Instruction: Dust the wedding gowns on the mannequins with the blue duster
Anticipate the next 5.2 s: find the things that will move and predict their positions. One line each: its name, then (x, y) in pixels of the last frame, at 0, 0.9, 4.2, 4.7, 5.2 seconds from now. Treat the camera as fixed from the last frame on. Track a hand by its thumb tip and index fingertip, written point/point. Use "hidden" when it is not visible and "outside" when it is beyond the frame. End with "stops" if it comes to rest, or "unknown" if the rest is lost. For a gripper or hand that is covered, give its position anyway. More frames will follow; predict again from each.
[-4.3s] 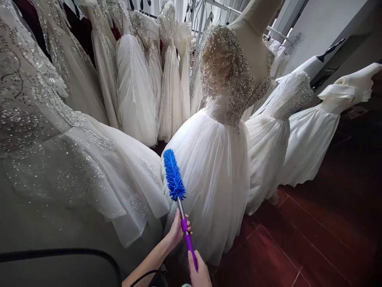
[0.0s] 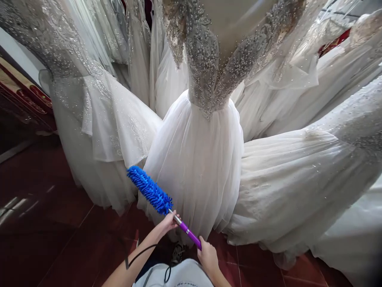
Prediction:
blue duster with purple handle: (164, 204) (162, 216) (193, 224) (219, 180) (249, 239)
left hand: (179, 209)/(179, 215) (176, 216)/(176, 223) (200, 221)/(203, 224) (230, 183)/(233, 187) (250, 229)/(252, 231)
right hand: (202, 248)/(198, 240) (201, 252)/(198, 250) (238, 241)/(239, 240) (260, 211)/(261, 212) (291, 240)/(295, 241)

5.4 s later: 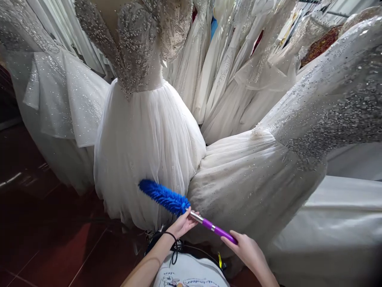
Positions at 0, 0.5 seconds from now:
blue duster with purple handle: (179, 206) (198, 143)
left hand: (191, 208)/(193, 212) (204, 172)/(203, 172)
right hand: (223, 238)/(227, 243) (199, 206)/(194, 210)

